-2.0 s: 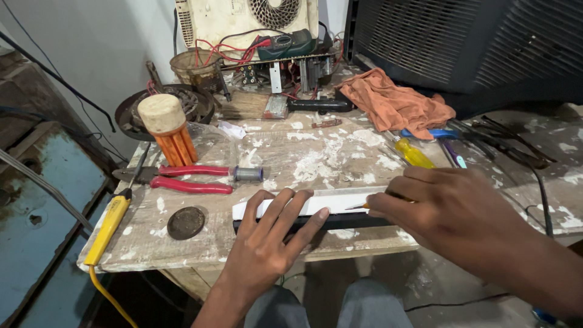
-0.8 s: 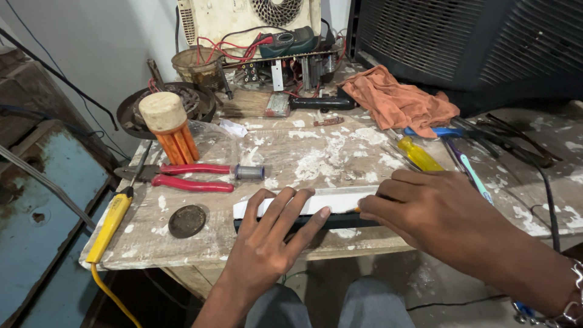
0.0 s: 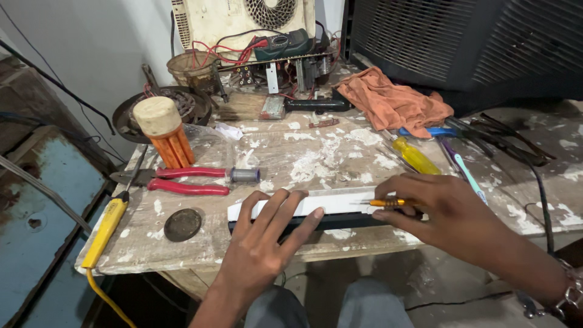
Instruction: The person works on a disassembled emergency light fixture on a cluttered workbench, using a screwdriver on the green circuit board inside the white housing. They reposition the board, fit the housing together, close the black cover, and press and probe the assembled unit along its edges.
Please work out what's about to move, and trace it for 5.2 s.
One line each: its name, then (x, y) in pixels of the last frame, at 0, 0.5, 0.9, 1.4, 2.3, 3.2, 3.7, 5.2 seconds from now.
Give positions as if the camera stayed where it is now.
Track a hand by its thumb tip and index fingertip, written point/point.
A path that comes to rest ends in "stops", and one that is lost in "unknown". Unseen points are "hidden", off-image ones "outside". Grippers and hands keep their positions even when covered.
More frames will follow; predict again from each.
white emergency light housing with green circuit board: (323, 202) (320, 203) (319, 200) (318, 204) (310, 217) (315, 211) (319, 202) (315, 198)
black emergency light cover: (325, 222) (322, 220) (321, 219) (317, 222) (312, 236) (317, 230) (318, 221) (314, 216)
small orange screwdriver: (387, 202) (398, 220) (392, 219) (393, 223) (399, 247) (406, 242) (405, 230) (374, 223)
left hand: (294, 230)/(317, 206) (291, 232)/(312, 204) (289, 230)/(310, 202) (352, 229)/(341, 185) (351, 244)/(351, 194) (355, 239)/(350, 193) (348, 231)/(349, 209) (350, 226)/(338, 212)
right hand: (378, 221)/(374, 195) (388, 231)/(380, 186) (387, 229)/(384, 182) (389, 234)/(387, 185) (403, 247)/(398, 216) (383, 240)/(392, 192) (384, 233)/(387, 184) (398, 225)/(372, 203)

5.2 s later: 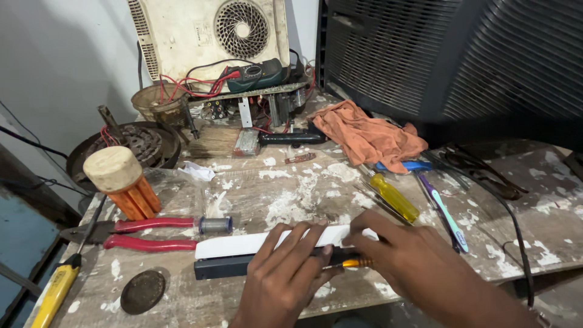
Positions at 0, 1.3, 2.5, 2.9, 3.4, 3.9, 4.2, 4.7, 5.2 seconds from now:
white emergency light housing with green circuit board: (293, 240) (287, 239) (294, 252) (318, 247) (308, 248) (305, 242) (302, 240) (318, 241) (300, 237)
black emergency light cover: (293, 261) (288, 260) (295, 273) (304, 266) (308, 272) (308, 268) (308, 266) (305, 260) (299, 258)
small orange screwdriver: (355, 263) (370, 265) (380, 280) (378, 283) (378, 290) (376, 289) (375, 288) (374, 285) (381, 279)
left hand: (331, 271)/(317, 257) (337, 271)/(325, 249) (341, 281)/(327, 263) (338, 267)/(325, 230) (330, 261)/(328, 236) (332, 256)/(329, 230) (330, 253)/(328, 227) (339, 274)/(321, 234) (339, 273)/(317, 223)
right hand: (380, 265)/(353, 241) (361, 277)/(341, 242) (371, 284)/(365, 231) (371, 282)/(355, 241) (364, 283)/(357, 253) (361, 283)/(353, 251) (360, 278)/(349, 247) (364, 275)/(351, 246) (372, 270)/(357, 243)

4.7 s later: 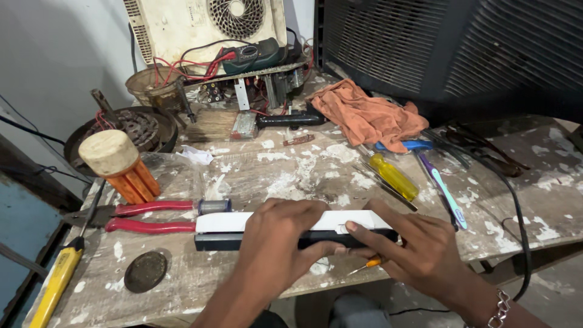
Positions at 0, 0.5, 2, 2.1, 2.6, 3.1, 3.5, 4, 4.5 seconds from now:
white emergency light housing with green circuit board: (317, 221) (299, 218) (294, 218) (296, 222) (301, 220) (299, 223) (307, 225) (314, 227) (302, 202)
black emergency light cover: (305, 240) (299, 238) (304, 238) (305, 241) (301, 240) (298, 243) (306, 244) (316, 243) (300, 223)
small orange screwdriver: (373, 262) (380, 257) (379, 265) (383, 260) (392, 246) (390, 253) (394, 256) (404, 255) (389, 266)
left hand: (339, 253)/(321, 214) (339, 252)/(317, 204) (321, 256)/(306, 202) (319, 256)/(308, 201) (315, 255)/(300, 203) (311, 257)/(289, 207) (231, 255)/(213, 210) (241, 259)/(227, 215) (240, 200)/(238, 194)
right hand: (364, 253)/(351, 225) (372, 248)/(356, 223) (366, 254)/(356, 225) (360, 255)/(368, 209) (377, 251)/(376, 205) (387, 255)/(377, 209) (390, 256)/(385, 211) (388, 254)/(390, 209) (364, 250)/(382, 210)

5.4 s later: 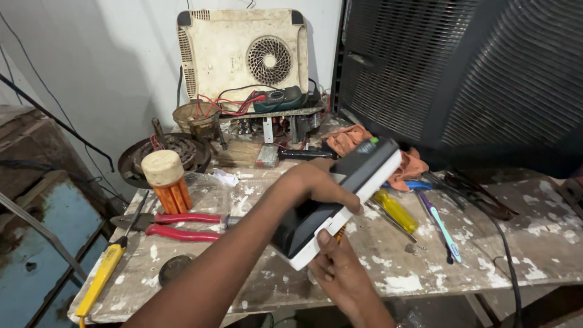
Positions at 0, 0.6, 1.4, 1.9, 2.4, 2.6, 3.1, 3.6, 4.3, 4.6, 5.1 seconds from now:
white emergency light housing with green circuit board: (350, 210) (380, 217) (368, 217) (374, 220) (375, 226) (372, 226) (366, 227) (369, 230) (365, 225) (361, 219) (360, 228)
black emergency light cover: (339, 193) (369, 193) (363, 189) (368, 190) (369, 194) (367, 195) (362, 194) (366, 195) (363, 190) (349, 182) (333, 194)
small orange screwdriver: (339, 235) (351, 236) (347, 237) (349, 243) (348, 249) (345, 249) (344, 249) (342, 254) (346, 253) (357, 246) (361, 258)
left hand: (356, 213)/(332, 177) (323, 232)/(309, 208) (320, 204)/(309, 188) (313, 208)/(311, 196) (316, 219)/(312, 195) (315, 217)/(312, 193) (310, 213)/(307, 196) (310, 221)/(307, 195) (313, 204)/(306, 191) (303, 189)/(300, 207) (285, 187)/(294, 214)
right hand: (325, 228)/(320, 233) (341, 225)/(338, 230) (331, 224)/(326, 227) (331, 235)/(332, 239) (324, 242)/(326, 237) (320, 244)/(325, 232) (318, 240)/(322, 233) (320, 250)/(321, 235) (320, 244)/(323, 236) (329, 239)/(322, 235) (331, 256)/(332, 237)

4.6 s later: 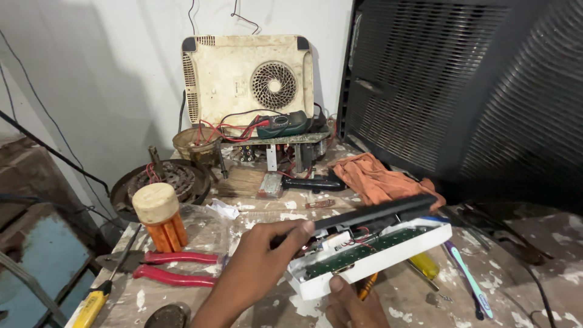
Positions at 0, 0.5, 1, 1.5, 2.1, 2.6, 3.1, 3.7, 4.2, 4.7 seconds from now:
white emergency light housing with green circuit board: (372, 255) (368, 264) (356, 269) (340, 272) (339, 270) (327, 272) (313, 269) (311, 270) (308, 278) (308, 278)
black emergency light cover: (360, 219) (342, 230) (330, 232) (319, 236) (321, 236) (314, 233) (305, 231) (312, 225) (303, 227) (310, 235)
small orange screwdriver: (368, 286) (372, 298) (368, 302) (364, 313) (414, 238) (401, 240) (386, 246) (386, 245) (359, 214) (358, 233)
left hand: (310, 226)/(306, 245) (289, 221)/(299, 250) (283, 224)/(294, 246) (280, 227)/(289, 251) (283, 230)/(295, 252) (274, 229)/(284, 257) (264, 226)/(269, 255) (274, 236)/(279, 254) (268, 242)/(275, 247) (266, 244)/(273, 240)
right hand: (336, 278)/(329, 271) (339, 297)/(339, 272) (335, 302)/(339, 265) (331, 313)/(329, 302) (399, 266)/(389, 214) (386, 255)/(387, 231) (375, 262)/(372, 234) (370, 265)/(370, 240) (352, 230)/(339, 196) (359, 243)/(339, 210)

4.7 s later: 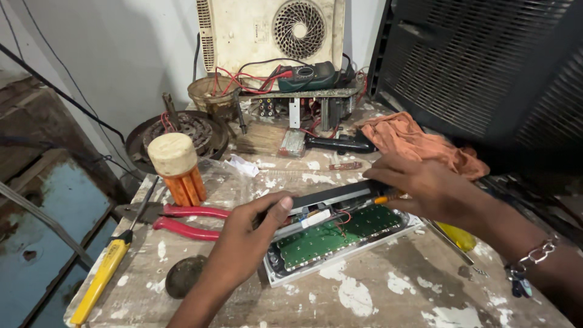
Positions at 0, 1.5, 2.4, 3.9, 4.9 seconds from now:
white emergency light housing with green circuit board: (339, 239) (339, 239) (339, 239) (313, 268) (316, 268)
black emergency light cover: (332, 198) (351, 205) (353, 204) (346, 228) (342, 234)
small orange screwdriver: (384, 199) (346, 290) (349, 261) (341, 236) (338, 229)
left hand: (288, 204)/(294, 200) (306, 230)/(310, 199) (316, 235)/(315, 204) (298, 273)/(316, 243) (296, 290)/(309, 240)
right hand: (385, 209)/(365, 174) (357, 259)/(333, 242) (329, 232)/(330, 219) (334, 262)/(317, 211) (330, 267)/(320, 205)

